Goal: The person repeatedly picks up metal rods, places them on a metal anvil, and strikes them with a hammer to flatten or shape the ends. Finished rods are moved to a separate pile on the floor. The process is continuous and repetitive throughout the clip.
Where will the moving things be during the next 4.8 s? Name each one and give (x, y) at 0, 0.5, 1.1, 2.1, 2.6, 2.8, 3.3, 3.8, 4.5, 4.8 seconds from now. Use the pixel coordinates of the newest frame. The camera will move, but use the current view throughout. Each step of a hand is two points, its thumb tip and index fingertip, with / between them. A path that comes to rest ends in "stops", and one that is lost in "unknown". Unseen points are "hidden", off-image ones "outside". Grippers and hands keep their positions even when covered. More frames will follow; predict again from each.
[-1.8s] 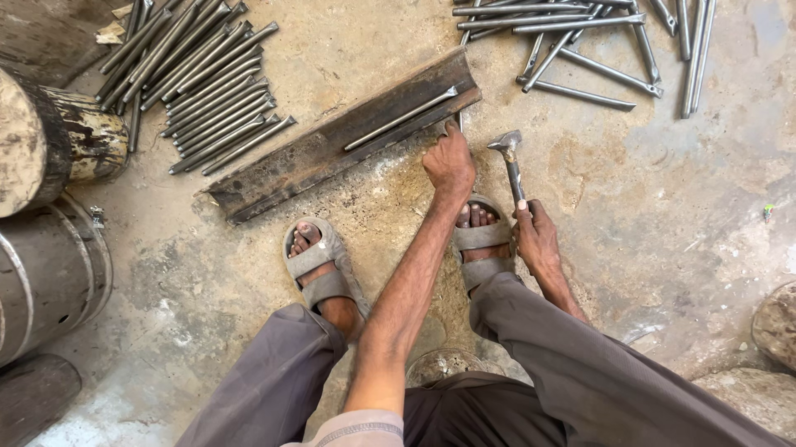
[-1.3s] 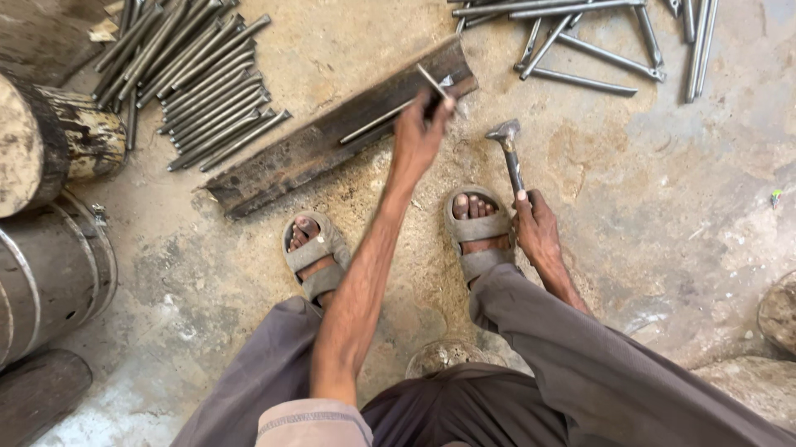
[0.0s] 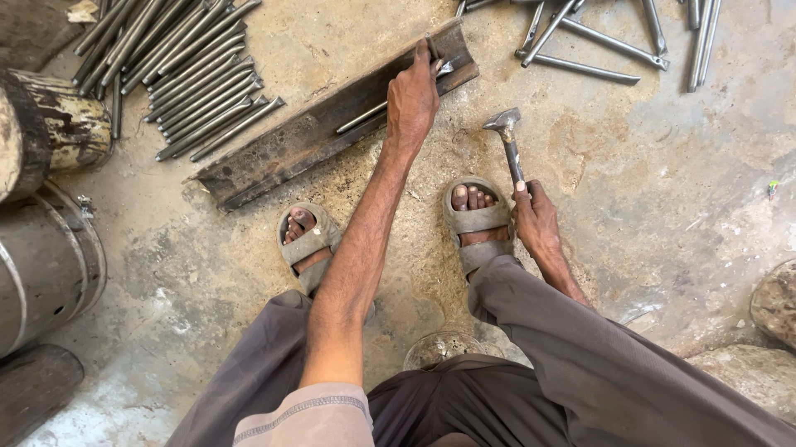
hammer: (512, 156) (512, 156) (515, 158) (528, 34) (560, 31) (493, 27) (568, 30) (490, 49) (478, 63) (557, 74)
small metal punch: (430, 52) (435, 44) (429, 43) (445, 44) (447, 44) (448, 39) (448, 41) (443, 49) (436, 61) (432, 68)
left hand: (437, 63)/(419, 33) (440, 59)/(425, 32) (434, 58)/(420, 31) (434, 64)/(434, 19) (436, 63)/(436, 15) (433, 61)/(434, 15) (442, 61)/(435, 19) (428, 59)/(430, 17) (425, 62)/(429, 28) (435, 83)/(430, 65)
right hand: (521, 186)/(518, 197) (519, 186)/(520, 198) (520, 187)/(516, 202) (556, 91)/(548, 125) (538, 62)/(535, 83) (527, 75)/(543, 109) (554, 66)/(551, 102) (544, 60)/(548, 100) (518, 82)/(531, 116) (572, 118)/(551, 151)

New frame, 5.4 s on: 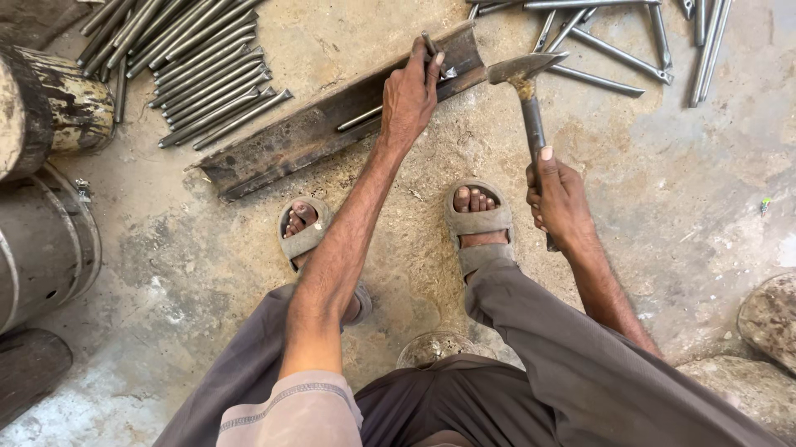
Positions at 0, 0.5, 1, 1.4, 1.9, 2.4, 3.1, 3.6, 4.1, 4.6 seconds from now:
hammer: (532, 124) (523, 129) (506, 130) (530, 126) (507, 108) (543, 114) (532, 140) (505, 133) (507, 129) (554, 141)
small metal punch: (430, 48) (465, 96) (460, 78) (460, 72) (457, 73) (451, 69) (444, 140) stops
steel rod with flattened end: (393, 103) (393, 103) (393, 103) (393, 103) (393, 103) (393, 103) (399, 104) (424, 127) (420, 131) (419, 132)
left hand: (434, 63)/(428, 46) (449, 84)/(453, 71) (441, 80)/(451, 59) (443, 74)/(450, 54) (437, 80)/(448, 56) (443, 79)/(448, 59) (389, 112)/(377, 93) (415, 136)/(407, 128) (413, 140)/(406, 128) (411, 146)/(405, 134)
right hand: (548, 154)/(530, 186) (536, 161)/(523, 192) (521, 164)/(514, 180) (529, 162)/(528, 150) (523, 154)/(516, 164) (544, 162)/(531, 177) (536, 175)/(522, 199) (519, 163)/(518, 180) (519, 165)/(513, 174) (523, 165)/(517, 168)

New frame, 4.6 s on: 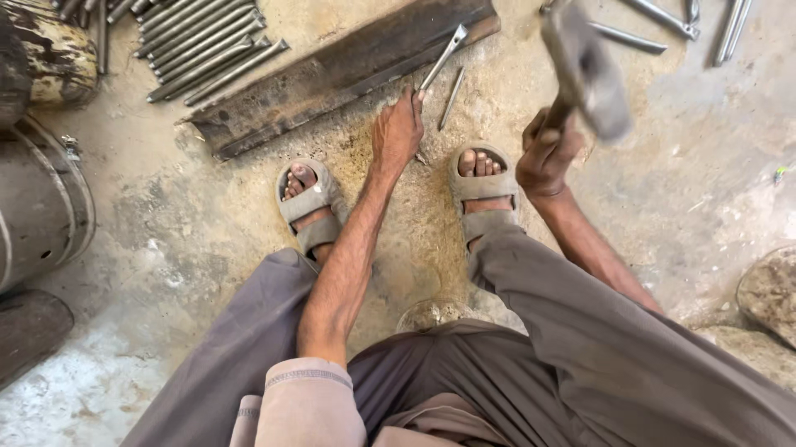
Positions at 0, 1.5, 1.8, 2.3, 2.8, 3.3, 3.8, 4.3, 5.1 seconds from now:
hammer: (570, 93) (493, 85) (491, 83) (500, 84) (523, 109) (519, 108) (509, 105) stops
steel rod with flattened end: (425, 84) (418, 89) (417, 90) (420, 87) (458, 68) outside hidden hidden hidden
left hand: (415, 102)/(409, 90) (417, 104)/(406, 83) (417, 102)/(407, 83) (417, 104)/(405, 82) (451, 91)/(454, 108) outside (182, 52)/outside (219, 61)/(186, 21) (210, 47)/(205, 21)
right hand: (535, 119)/(528, 124) (513, 112)/(514, 119) (506, 111)/(513, 122) (514, 113)/(515, 127) (523, 149)/(540, 143) (520, 142)/(537, 136) (518, 142)/(534, 139) stops

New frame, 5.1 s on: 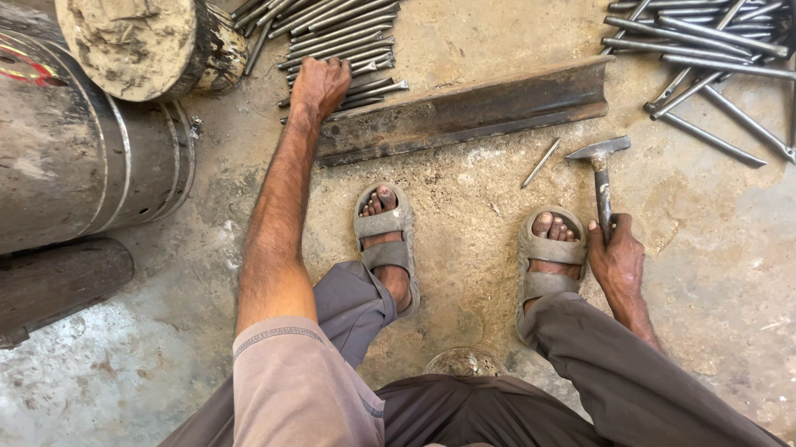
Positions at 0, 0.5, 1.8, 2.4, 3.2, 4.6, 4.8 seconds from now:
hammer: (602, 192) (605, 195) (607, 194) (606, 196) (612, 212) stops
small metal punch: (540, 163) (540, 163) (540, 163) (539, 159) (561, 143) (544, 166) (544, 166)
steel rod with flattened end: (342, 72) (443, 27) (525, 114) (518, 115) stops
bunch of steel rods: hidden hidden hidden hidden outside (658, 160) (634, 186)
left hand: (337, 78)/(341, 57) (432, 30)/(431, 27) (527, 121)/(527, 103) (532, 177)/(527, 151) (582, 153)/(579, 131) (696, 144)/(688, 138) (667, 157)/(658, 164)
right hand: (593, 224)/(610, 224) (597, 227)/(612, 224) (598, 230)/(614, 224) (596, 228)/(612, 224) outside (773, 142)/outside (722, 153)/(768, 119)

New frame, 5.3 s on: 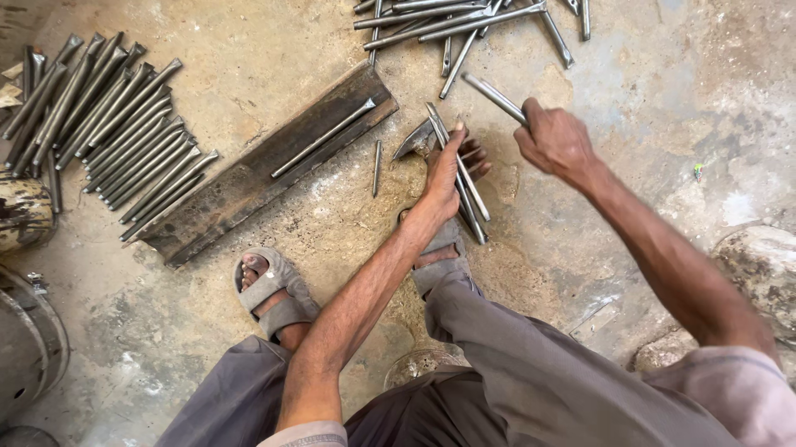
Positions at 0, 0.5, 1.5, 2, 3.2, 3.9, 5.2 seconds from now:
steel rod with flattened end: (323, 138) (323, 138) (323, 138) (323, 138) (323, 138) (322, 134) (304, 145)
bunch of steel rods: (456, 170) (457, 154) (435, 164) (471, 136) hidden hidden hidden
left hand: (463, 129)/(476, 140) (462, 113)/(459, 124) (441, 125)/(445, 139) (470, 104)/(474, 114) (299, 185)/(302, 176) (294, 160)/(289, 149) (392, 168)/(397, 160)
right hand: (515, 118)/(525, 120) (539, 10)/outside (505, 62)/(520, 52) (484, 154)/(484, 144) outside (506, 153)/(515, 127) (464, 175)/(448, 189)

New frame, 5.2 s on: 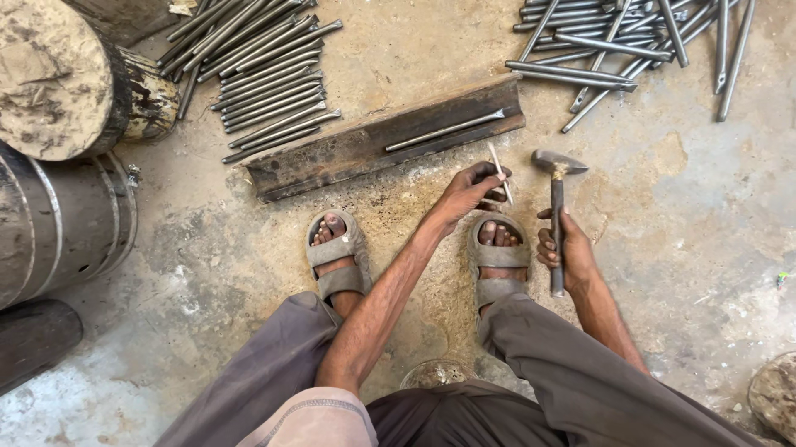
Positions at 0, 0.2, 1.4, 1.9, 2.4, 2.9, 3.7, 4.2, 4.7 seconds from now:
hammer: (557, 209) (557, 214) (557, 214) (553, 202) (553, 200) (553, 202) (542, 186) (535, 194) (550, 202)
small metal punch: (500, 173) (475, 148) (487, 109) (494, 108) (482, 105) (483, 104) (498, 90) stops
left hand: (500, 180)/(502, 175) (482, 153)/(483, 145) (483, 121)/(485, 102) (479, 125)/(487, 86) (480, 118)/(480, 86) (482, 117)/(479, 81) (483, 109)/(497, 61) (484, 109)/(496, 65) (483, 113)/(494, 67)
right hand: (565, 209)/(543, 217) (563, 212)/(541, 221) (560, 217)/(541, 223) (549, 218)/(553, 229) (550, 218)/(555, 227) (550, 218)/(555, 224) (541, 212)/(552, 212) (534, 222)/(547, 222) (543, 240)/(545, 247)

